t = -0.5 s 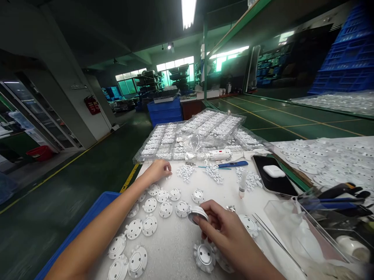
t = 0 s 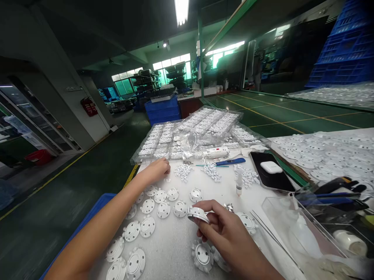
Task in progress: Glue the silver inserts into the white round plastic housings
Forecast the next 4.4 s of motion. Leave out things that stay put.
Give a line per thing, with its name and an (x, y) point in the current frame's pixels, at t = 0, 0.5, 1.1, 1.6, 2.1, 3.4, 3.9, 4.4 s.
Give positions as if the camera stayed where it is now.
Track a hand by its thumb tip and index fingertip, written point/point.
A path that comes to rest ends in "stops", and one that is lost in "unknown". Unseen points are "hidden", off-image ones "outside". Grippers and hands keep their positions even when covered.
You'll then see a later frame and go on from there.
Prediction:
white round plastic housing: (198, 215) (201, 214) (200, 225) (204, 223) (202, 219) (198, 224) (196, 225) (181, 207)
small white insert: hidden (188, 206) (195, 217) (197, 213) hidden hidden hidden hidden
left hand: (173, 175)/(173, 171) (184, 209)/(189, 207) (188, 223)/(201, 219) (187, 221)/(206, 221) (191, 225)/(196, 192) (188, 220)/(199, 209) (189, 223)/(198, 214) (183, 202)/(179, 200)
right hand: (194, 216)/(194, 215) (205, 220)/(200, 210) (207, 227)/(196, 216) (206, 225)/(200, 221) (208, 226)/(199, 200) (205, 230)/(200, 215) (206, 223)/(200, 210) unknown

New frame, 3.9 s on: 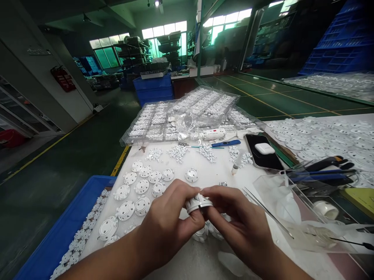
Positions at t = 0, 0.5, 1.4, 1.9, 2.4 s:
white round plastic housing: (199, 204) (182, 187) (187, 194) (190, 198) (187, 195)
translucent glue squeeze bottle: (229, 260) (229, 260) (245, 212) (241, 215) (265, 232)
left hand: (191, 203)/(203, 193) (184, 182)/(179, 180) (187, 188)/(184, 191) (193, 192)/(187, 192) (190, 190)/(185, 191)

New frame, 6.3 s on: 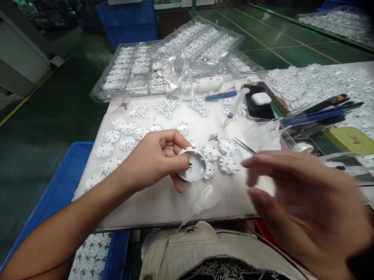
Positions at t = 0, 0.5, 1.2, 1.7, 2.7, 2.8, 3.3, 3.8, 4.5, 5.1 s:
white round plastic housing: (192, 165) (211, 156) (217, 165) (221, 162) (221, 160) (221, 159) (192, 133) (176, 122) (194, 148) (176, 124)
translucent glue squeeze bottle: (205, 199) (205, 199) (205, 199) (205, 199) (205, 199) (205, 199) (205, 199) (262, 171) (265, 159) (257, 144)
small white insert: hidden hidden hidden (187, 120) (220, 159) (220, 158) hidden hidden hidden hidden
left hand: (193, 162)/(190, 156) (203, 164)/(210, 142) (175, 117)/(172, 115) (190, 121)/(187, 121) (223, 159)/(221, 160) (219, 165)/(218, 162) (192, 137)/(184, 128) (177, 123)/(165, 116) (198, 147)/(186, 139) (176, 125)/(165, 118)
right hand: (234, 188)/(242, 158) (216, 159)/(217, 152) (229, 164)/(225, 160) (230, 165)/(234, 163) (224, 167)/(224, 160) (225, 167)/(225, 162) (214, 205)/(207, 189) (251, 182)/(256, 158) (261, 150)/(276, 138) (248, 142)/(267, 136)

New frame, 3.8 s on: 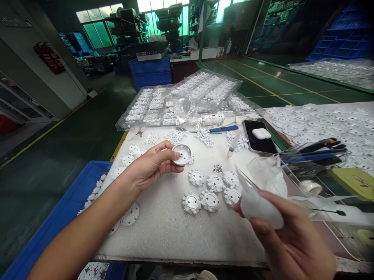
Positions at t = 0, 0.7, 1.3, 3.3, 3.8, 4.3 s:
white round plastic housing: (181, 155) (196, 179) (181, 157) (228, 233) (226, 231) (221, 223)
translucent glue squeeze bottle: (259, 207) (256, 196) (249, 180) (187, 182) stops
thin black applicator rod: (325, 211) (325, 211) (325, 211) hidden (298, 245) hidden
left hand: (182, 156)/(173, 150) (199, 179)/(189, 170) (181, 158)/(172, 152) (233, 230)/(214, 212) (231, 230)/(214, 212) (226, 220)/(212, 206)
right hand: (246, 217)/(248, 194) (248, 187)/(260, 178) (240, 178)/(257, 174) unknown

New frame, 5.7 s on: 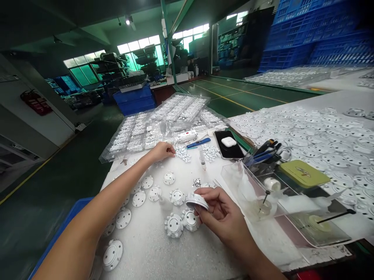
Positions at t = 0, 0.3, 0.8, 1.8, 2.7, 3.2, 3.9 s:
white round plastic housing: (197, 202) (195, 201) (180, 235) (175, 240) (141, 183) (149, 192) (154, 201)
translucent glue squeeze bottle: (165, 207) (165, 207) hidden hidden (177, 189) (185, 191) (183, 195)
left hand: (178, 152)/(177, 151) (173, 158)/(172, 156) (161, 226)/(178, 233) (163, 241)/(173, 240) (138, 185)/(140, 185) (147, 195)/(149, 196) (149, 201)/(152, 203)
right hand: (196, 207)/(202, 204) (194, 207)/(199, 198) (191, 241)/(182, 227) (181, 243)/(179, 228) (174, 195)/(177, 180) (181, 196)/(191, 179) (180, 206)/(182, 185)

